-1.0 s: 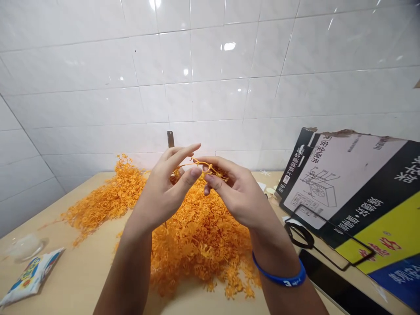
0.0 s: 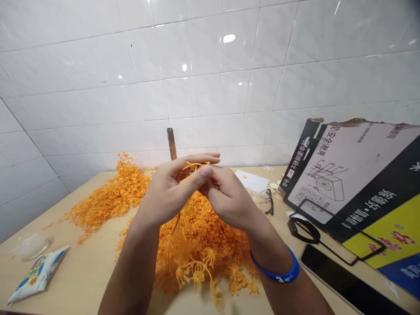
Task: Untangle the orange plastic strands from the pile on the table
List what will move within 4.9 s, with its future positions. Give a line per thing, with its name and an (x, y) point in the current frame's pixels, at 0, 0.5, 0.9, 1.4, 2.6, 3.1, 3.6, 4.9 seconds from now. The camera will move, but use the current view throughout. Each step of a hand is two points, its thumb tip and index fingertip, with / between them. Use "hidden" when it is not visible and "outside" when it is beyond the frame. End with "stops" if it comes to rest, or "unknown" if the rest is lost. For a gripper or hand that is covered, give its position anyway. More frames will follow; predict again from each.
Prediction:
orange plastic strand bunch: (189, 214) (170, 214) (149, 218) (164, 208) (183, 219) (196, 204) (193, 200) (193, 187)
left hand: (213, 167)/(221, 160) (144, 129)/(154, 153) (121, 131)/(143, 127) (166, 142)/(180, 130) (136, 132)/(190, 149) (186, 150)/(195, 161) (200, 166)/(209, 152) (185, 152)/(198, 150)
right hand: (192, 177)/(202, 192) (184, 200)/(192, 213) (200, 192)/(190, 192) (184, 171)/(179, 180) (175, 192)/(195, 206) (204, 153)/(204, 171) (209, 148)/(207, 162) (200, 155)/(198, 155)

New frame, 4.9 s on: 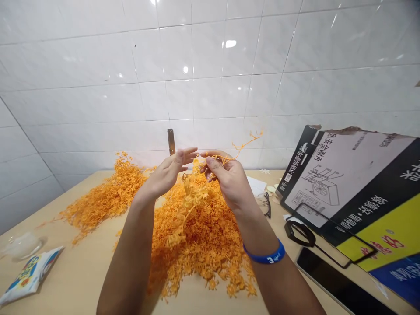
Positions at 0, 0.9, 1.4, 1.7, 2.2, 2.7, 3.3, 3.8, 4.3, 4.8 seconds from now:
orange plastic strand bunch: (196, 188) (198, 192) (201, 195) (206, 201) (211, 206) (210, 185) (209, 187) (206, 190) (204, 184) (206, 178)
left hand: (189, 153)/(200, 151) (196, 150)/(217, 151) (209, 164)/(225, 157) (207, 158)/(228, 172) (177, 139)/(194, 158) (192, 173)/(195, 163) (200, 152)/(210, 147) (200, 151)/(218, 154) (186, 160)/(191, 158) (202, 162)/(207, 140)
right hand: (204, 157)/(201, 157) (184, 187)/(192, 199) (188, 186)/(191, 194) (190, 190)/(198, 201) (196, 188)/(215, 200) (209, 157)/(207, 168) (200, 161)/(200, 174) (195, 174)/(201, 190) (207, 155)/(210, 175) (213, 151)/(209, 162)

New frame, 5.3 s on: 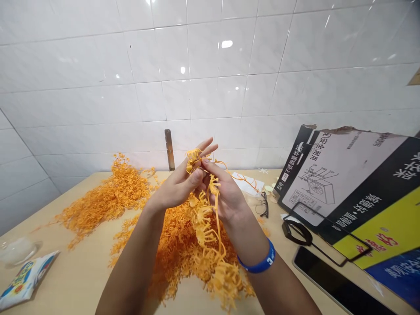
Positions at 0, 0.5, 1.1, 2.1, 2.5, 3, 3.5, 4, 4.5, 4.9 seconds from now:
orange plastic strand bunch: (207, 201) (190, 188) (199, 195) (208, 182) (222, 186) (201, 171) (191, 175) (196, 196) (233, 231) (255, 237)
left hand: (202, 168)/(214, 140) (180, 149)/(204, 147) (178, 146)/(188, 162) (197, 163)/(209, 171) (222, 196)/(224, 168) (189, 153)/(193, 163) (175, 148)/(180, 162) (145, 144)/(152, 159) (148, 163)/(153, 170) (180, 191)/(178, 194)
right hand: (199, 158)/(199, 163) (189, 166)/(183, 178) (188, 182)/(198, 207) (228, 143)/(222, 161) (237, 145)/(228, 161) (202, 157)/(195, 160) (182, 175)/(191, 190) (181, 189)/(198, 205) (230, 225)/(249, 250) (259, 239)/(270, 262)

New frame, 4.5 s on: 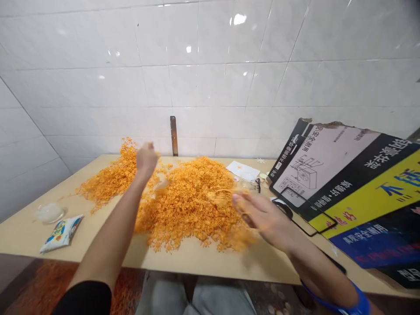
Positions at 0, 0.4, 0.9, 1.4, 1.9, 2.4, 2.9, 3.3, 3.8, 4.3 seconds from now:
orange plastic strand bunch: (230, 199) (246, 204) (232, 228) (220, 247) (233, 243) (220, 234) (215, 227) (213, 230) (231, 261) (243, 236)
left hand: (158, 148)/(162, 154) (185, 173)/(183, 176) (216, 206)/(210, 179) (186, 188)/(195, 197) (172, 188)/(167, 177) (231, 269)/(213, 222) (211, 243)/(214, 230) (205, 239)/(207, 234) (196, 231)/(195, 243) (162, 192)/(162, 186)
right hand: (227, 194)/(240, 213) (249, 205)/(255, 221) (238, 217)/(244, 232) (225, 243)/(230, 262) (236, 226)/(233, 236) (224, 225)/(213, 219) (221, 225)/(209, 217) (217, 233)/(206, 213) (210, 240)/(204, 246) (238, 219)/(236, 232)

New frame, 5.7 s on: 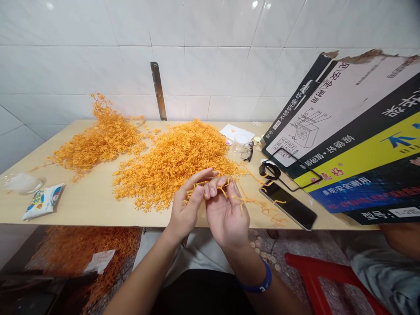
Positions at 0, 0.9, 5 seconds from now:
orange plastic strand bunch: (233, 188) (269, 178) hidden
tangled clump of orange plastic strands: (107, 121) (107, 121) (111, 130)
left hand: (206, 190)/(213, 173) (165, 144)/(153, 138) (114, 147)/(116, 146)
right hand: (232, 179)/(222, 191) (268, 171)/(262, 180) unknown

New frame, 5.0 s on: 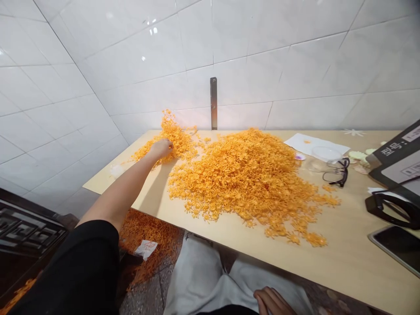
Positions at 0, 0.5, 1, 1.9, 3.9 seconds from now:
tangled clump of orange plastic strands: (173, 136) (175, 135) (173, 136) (170, 139) (182, 129)
left hand: (172, 150)/(174, 150) (172, 146)/(174, 144) (170, 142)/(172, 142) (166, 152)/(160, 146) (186, 121)/(181, 120)

